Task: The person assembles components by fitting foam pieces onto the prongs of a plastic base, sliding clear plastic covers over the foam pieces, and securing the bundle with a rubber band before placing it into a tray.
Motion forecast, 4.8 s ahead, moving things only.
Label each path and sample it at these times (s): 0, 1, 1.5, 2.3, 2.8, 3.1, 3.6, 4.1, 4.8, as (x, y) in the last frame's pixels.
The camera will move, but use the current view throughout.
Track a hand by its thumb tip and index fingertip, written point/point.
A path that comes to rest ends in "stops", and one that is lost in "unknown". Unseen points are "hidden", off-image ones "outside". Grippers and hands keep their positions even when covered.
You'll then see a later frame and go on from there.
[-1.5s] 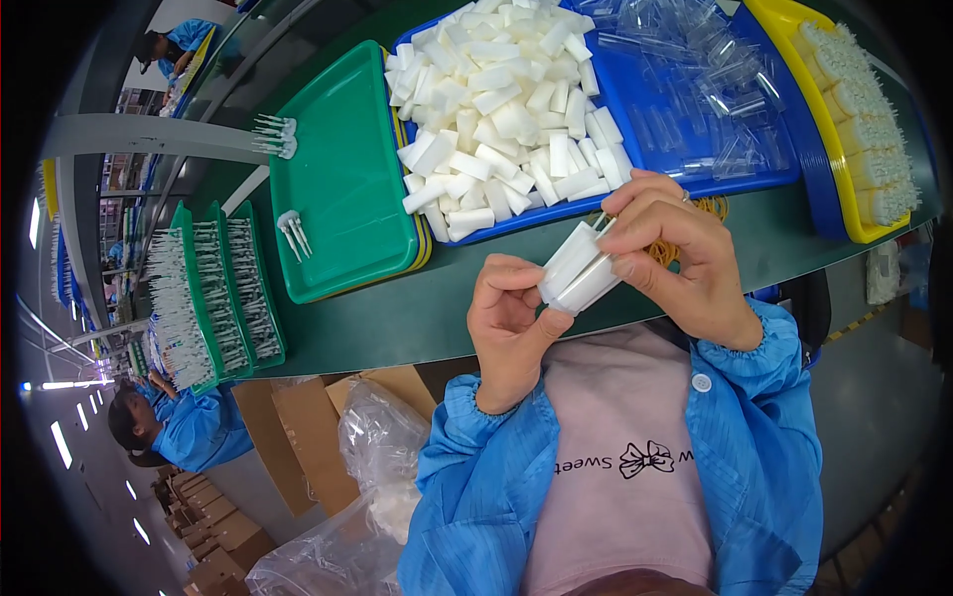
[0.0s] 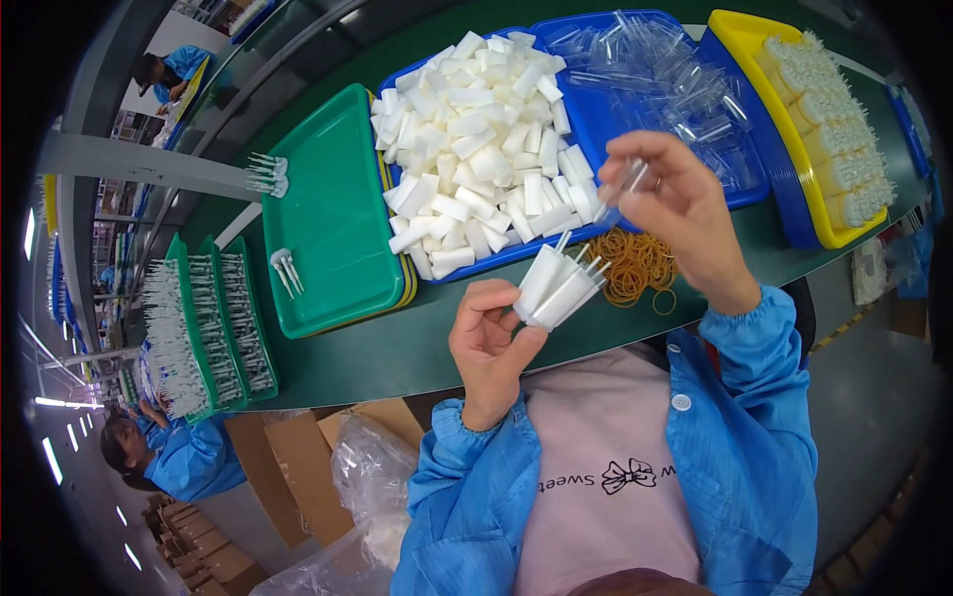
pronged plastic base with foam pieces: (557, 288) (557, 289) (565, 288) (570, 289) (568, 291) (552, 287) (554, 281) (560, 295) (523, 273)
clear plastic cover: (621, 191) (605, 215) (593, 242) (595, 243) (596, 245) (588, 252) (586, 256) (583, 302) (539, 278)
left hand: (542, 331)/(512, 294) (557, 335)/(535, 317) (560, 335)/(547, 284) (564, 332)/(551, 272) (560, 335)/(555, 283) (547, 333)/(538, 288) (543, 329)/(483, 264) (549, 339)/(514, 294) (502, 305)/(492, 274)
right hand: (622, 202)/(612, 141) (595, 206)/(588, 180) (579, 252)/(584, 211) (577, 248)/(584, 214) (579, 258)/(580, 232) (612, 251)/(596, 220) (607, 247)/(605, 218) (606, 294)/(613, 271) (575, 164)/(569, 153)

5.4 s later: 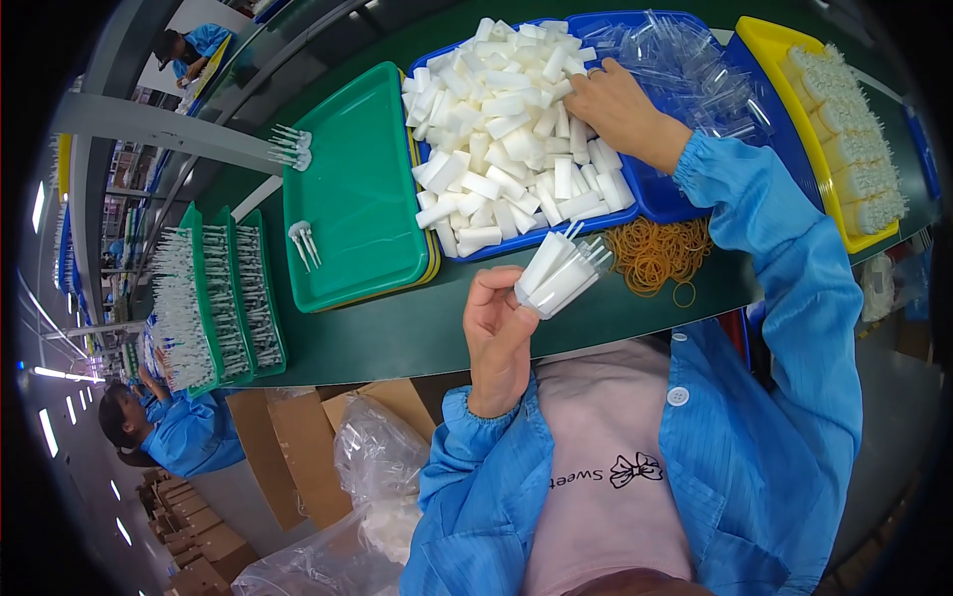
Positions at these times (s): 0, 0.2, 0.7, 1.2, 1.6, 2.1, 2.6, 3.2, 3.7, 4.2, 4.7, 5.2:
pronged plastic base with foam pieces: (555, 276) (554, 278) (562, 275) (567, 274) (576, 269) (583, 274) (598, 272) (605, 278) (598, 276) (594, 281) (584, 256) (573, 258)
clear plastic cover: (572, 280) (571, 283) (578, 280) (583, 277) (595, 276) (601, 279) hidden hidden hidden hidden hidden hidden
clear plastic cover: hidden hidden hidden hidden (636, 198) (630, 228) (633, 238) (639, 245) (627, 252) (623, 260) (601, 248) (601, 267)
white foam piece: hidden hidden (642, 89) (629, 107) stops
left hand: (523, 307)/(515, 274) (520, 313)/(513, 279) (527, 306)/(521, 274) (531, 305)/(526, 273) (565, 314)/(529, 277) (575, 319)/(546, 294) (583, 322)/(582, 265) (585, 325)/(595, 268) (579, 320)/(583, 266) (579, 325)/(579, 276) (561, 299)/(524, 246) (561, 303)/(525, 262)
right hand: (592, 113)/(586, 109) (593, 112)/(588, 115) (648, 104)/(649, 106) (650, 125)/(634, 111) (647, 169)/(644, 174) (646, 196)/(643, 204) (644, 212)/(640, 216) (643, 225)/(642, 229) (639, 227)/(645, 224) (635, 226)/(634, 234) (624, 224)/(623, 215) (631, 258)/(633, 237)

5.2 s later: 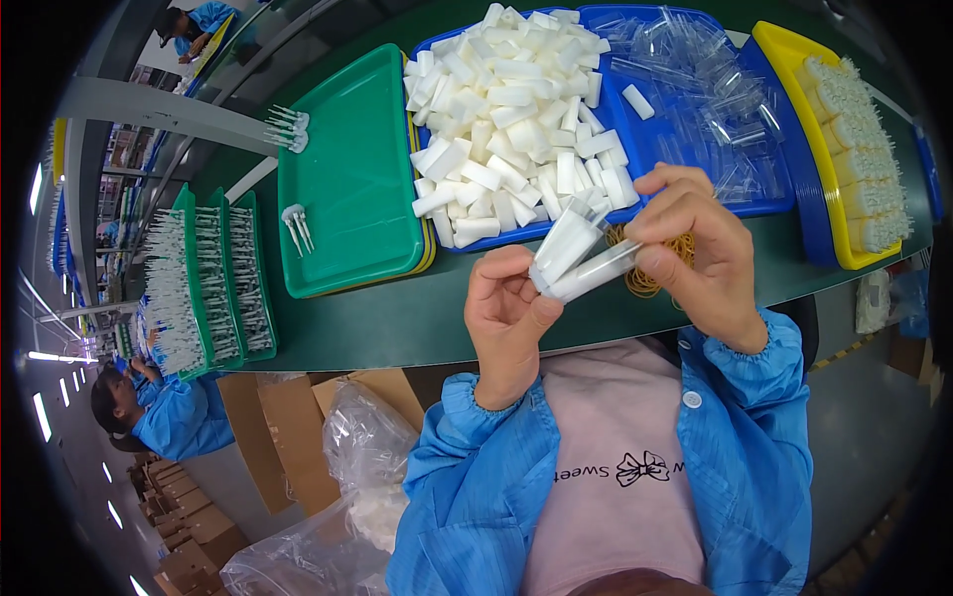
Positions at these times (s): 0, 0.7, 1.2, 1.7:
clear plastic cover: (603, 267) (585, 277) (579, 264) (579, 269)
left hand: (560, 301)/(524, 256) (557, 306)/(528, 265) (522, 279)/(524, 252) (523, 283)/(524, 256)
right hand: (635, 260)/(638, 239) (606, 273)/(607, 256) (645, 102)/(652, 95) (649, 87)/(665, 81)

